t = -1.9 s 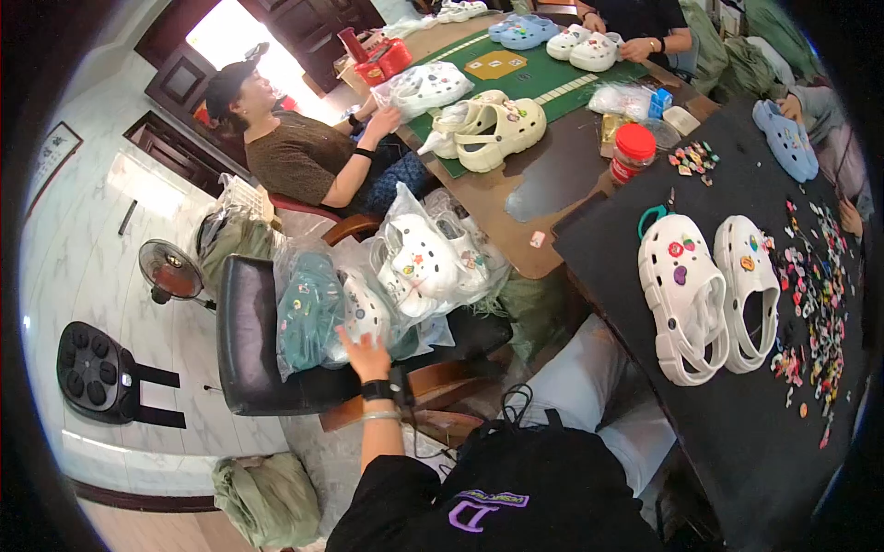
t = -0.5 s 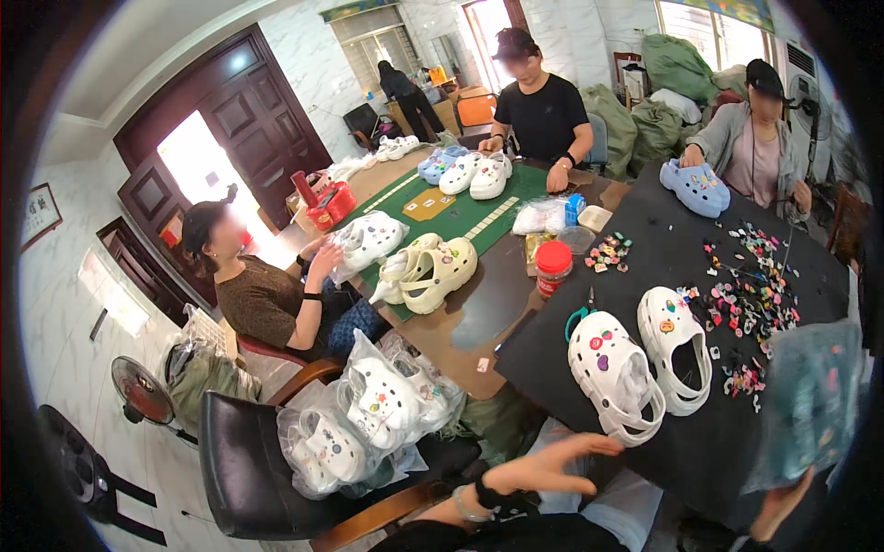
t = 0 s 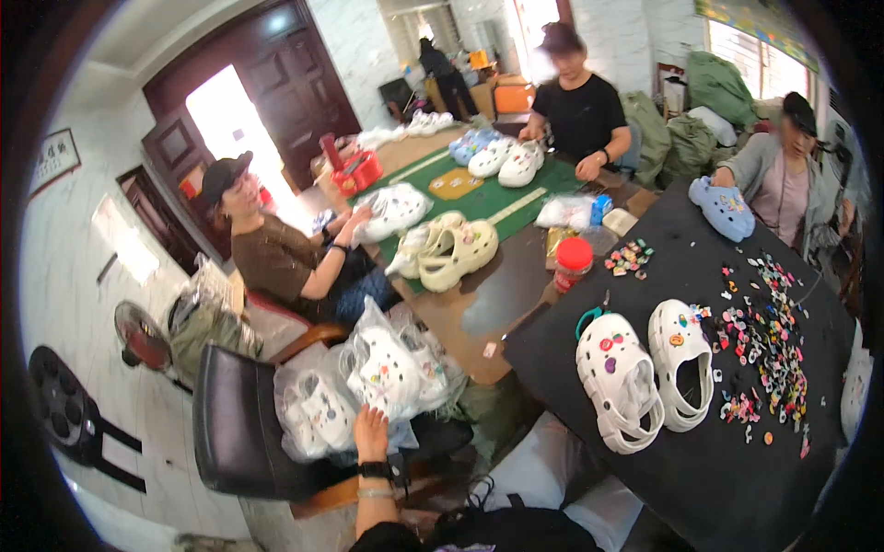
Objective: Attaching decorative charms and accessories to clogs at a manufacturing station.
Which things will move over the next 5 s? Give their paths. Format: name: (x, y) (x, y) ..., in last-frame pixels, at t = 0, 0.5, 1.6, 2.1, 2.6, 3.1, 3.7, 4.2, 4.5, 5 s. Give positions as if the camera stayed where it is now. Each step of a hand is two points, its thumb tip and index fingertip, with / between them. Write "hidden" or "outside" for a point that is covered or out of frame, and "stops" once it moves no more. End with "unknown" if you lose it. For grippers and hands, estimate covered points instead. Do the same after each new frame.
bagged pair of white clogs: (381, 366) (359, 370) (680, 362) hidden hidden hidden hidden hidden hidden hidden
bagged pair of white clogs: (428, 362) (428, 362) (428, 362) (428, 362) (428, 362) (428, 362) (387, 358) (373, 324) (622, 346) hidden
left hand: (360, 409)/(363, 406) (352, 406)/(364, 401) (571, 455)/(596, 410) (548, 413)/(548, 375) (422, 394)/(433, 395) (387, 412)/(383, 411) (415, 383)/(404, 379) (323, 416)/(328, 395) (408, 417)/(426, 390) (617, 471)/(638, 439)

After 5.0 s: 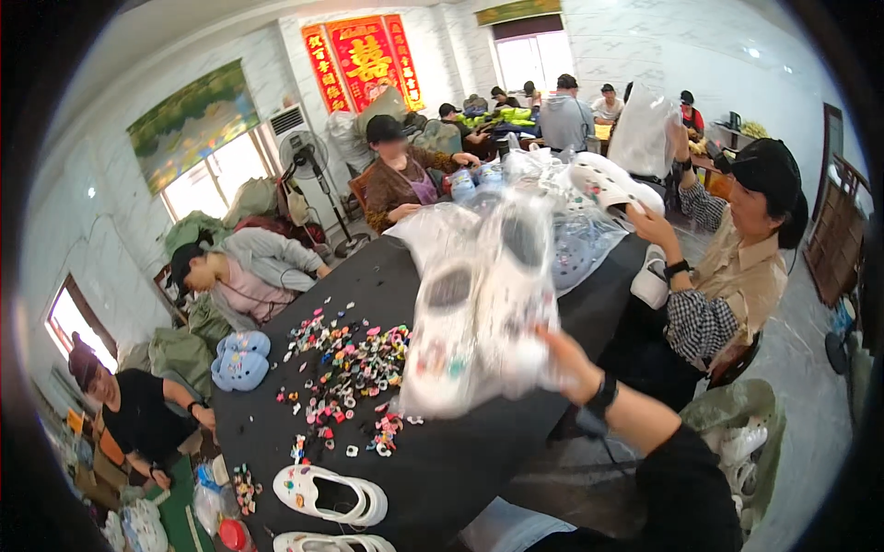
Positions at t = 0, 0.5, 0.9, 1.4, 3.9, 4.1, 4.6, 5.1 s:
bagged pair of white clogs: (481, 306) (524, 186) hidden hidden hidden hidden hidden hidden
right hand: (537, 325)/(514, 317) (528, 231)/(529, 226) (564, 325)/(551, 317) (606, 318)/(607, 328) (519, 315)/(501, 308) (553, 311)/(535, 302) (533, 330)/(517, 332) (469, 441)/(450, 427)

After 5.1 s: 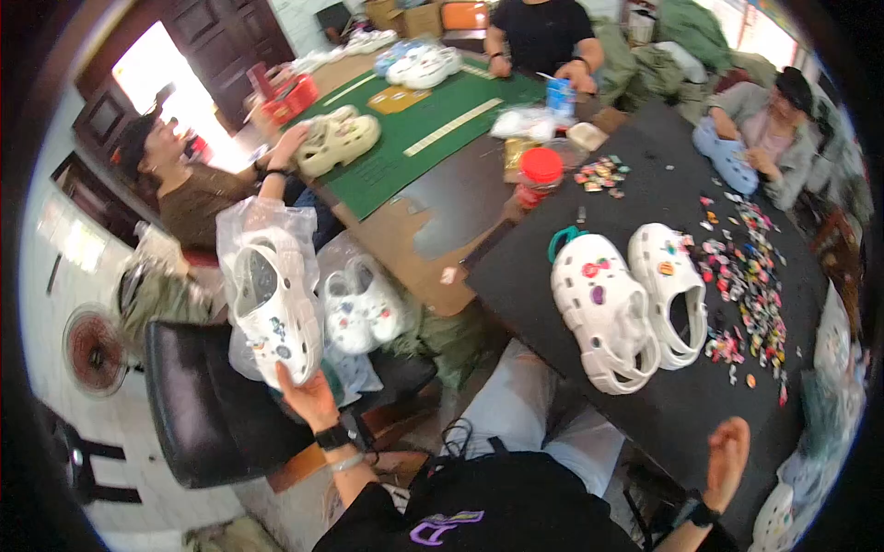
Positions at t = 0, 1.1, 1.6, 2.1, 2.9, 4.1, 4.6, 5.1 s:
bagged pair of white clogs: (362, 304) (362, 304) (362, 304) (356, 306) (290, 305) hidden hidden hidden
left hand: (280, 368)/(283, 353) (515, 340)/(521, 322) (347, 339)/(358, 340) (349, 332)/(357, 341) (310, 383)/(322, 365) (504, 355)/(512, 339) (390, 333)/(398, 334) (338, 382)/(349, 393)

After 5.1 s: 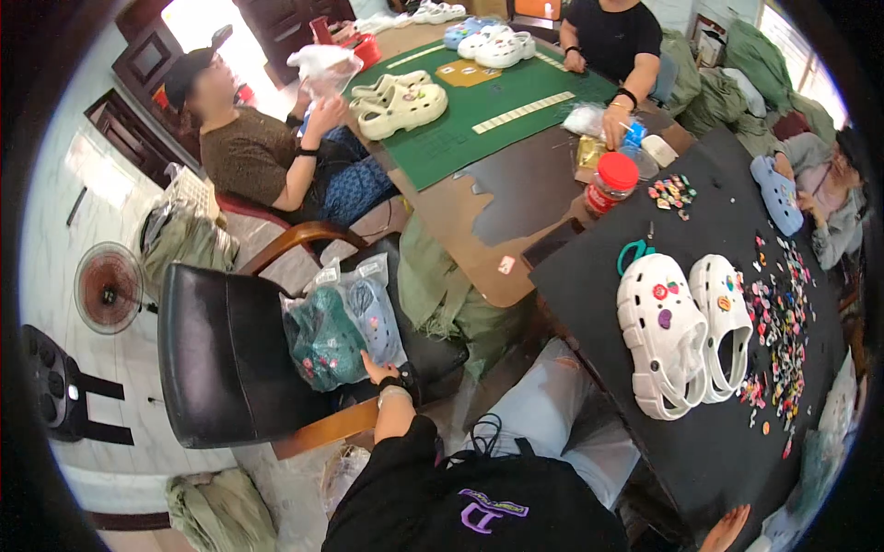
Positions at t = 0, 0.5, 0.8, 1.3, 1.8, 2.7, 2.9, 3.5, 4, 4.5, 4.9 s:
bagged pair of teal clogs: (325, 337) (340, 329) (296, 312) (670, 292) (749, 463) hidden hidden hidden hidden hidden hidden
white clog with red round charm: (662, 334) (662, 334) (662, 334) (662, 334) (662, 334) (662, 334) (662, 334) (662, 334) (656, 331) (670, 335) (672, 432)
white clog with pumpkin and green charms: (721, 326) (721, 326) (721, 326) (721, 326) (721, 326) (721, 326) (721, 326) (721, 326) (714, 312) (713, 292) (649, 367)
left hand: (360, 349)/(367, 361) (341, 356)/(349, 346) (329, 354)/(316, 347) (601, 186)/(587, 158) (653, 482)/(676, 414) (598, 407)/(604, 400) (536, 342)/(539, 334) (564, 354)/(565, 334) (635, 400)/(641, 354) (636, 413)/(648, 372) (594, 374)/(590, 323)
right hand: (740, 514)/(745, 504) (740, 513)/(747, 505) (731, 496)/(738, 487) (601, 456)/(653, 399) (670, 506)/(686, 473) unknown

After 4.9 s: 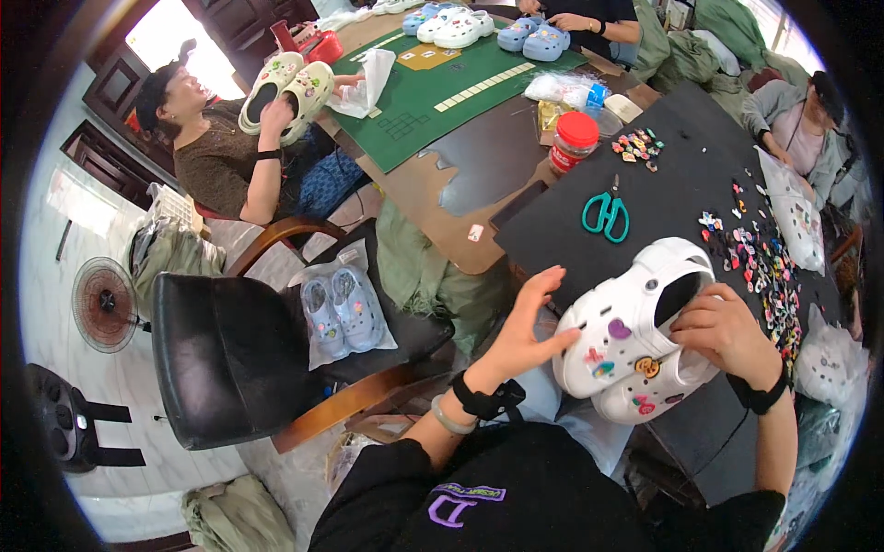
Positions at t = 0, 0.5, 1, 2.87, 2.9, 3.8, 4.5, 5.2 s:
white clog with red round charm: (660, 384) (674, 346) (701, 362) stops
white clog with pumpkin and green charms: (628, 317) (636, 304) (668, 333) (654, 328) stops
purple shoe charm: (619, 328) (619, 328) (619, 328) hidden hidden (637, 361) (669, 436) (656, 421)
purple shoe charm with black back: (650, 267) (650, 267) (650, 267) hidden hidden (668, 413) (660, 426) (651, 439)
left hand: (572, 328)/(562, 277) (588, 369)/(589, 289) (605, 402)/(619, 319) (612, 298)/(607, 308) (612, 298)/(606, 308) (606, 361)/(615, 352) (621, 447)/(647, 427) (621, 442)/(627, 425)
right hand: (694, 342)/(686, 334) (707, 379)/(733, 340) (650, 435)/(709, 397) (714, 378)/(704, 387) (713, 379)/(703, 388) (667, 414)/(662, 413) (633, 419)/(618, 419) (639, 450)/(649, 429)

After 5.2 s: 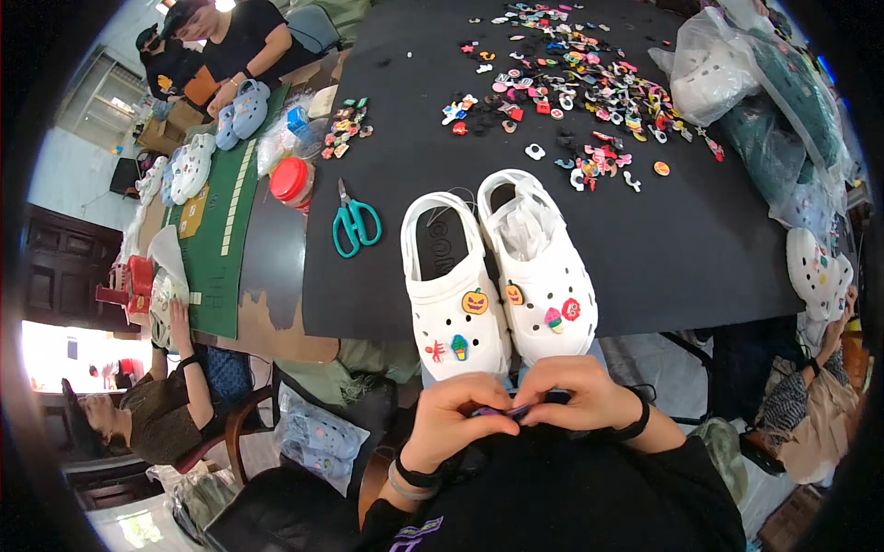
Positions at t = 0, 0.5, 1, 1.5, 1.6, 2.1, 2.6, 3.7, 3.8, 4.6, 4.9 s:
purple shoe charm: (488, 411) (400, 320) (416, 324) (420, 320) (421, 320) (430, 318) (414, 322) hidden hidden hidden hidden
purple shoe charm with black back: (519, 411) (568, 316) (567, 316) (566, 319) (566, 319) (563, 321) (575, 307) hidden hidden (547, 277) (552, 279)
left hand: (507, 422)/(496, 405) (396, 329)/(394, 312) (411, 324)/(410, 311) (420, 320)/(422, 272) (422, 321)/(427, 281) (427, 329)/(425, 297) (409, 335)/(417, 311) (479, 304)/(459, 303) (478, 303)/(459, 304) (454, 287)/(433, 299) (456, 280)/(430, 290)
right hand: (528, 418)/(517, 397) (568, 327)/(571, 305) (565, 329)/(570, 305) (563, 331)/(569, 309) (563, 332)/(569, 310) (564, 333)/(570, 311) (578, 319)/(581, 299) (523, 314)/(517, 290) (526, 310)/(519, 290) (542, 280)/(529, 267) (553, 280)/(531, 270)

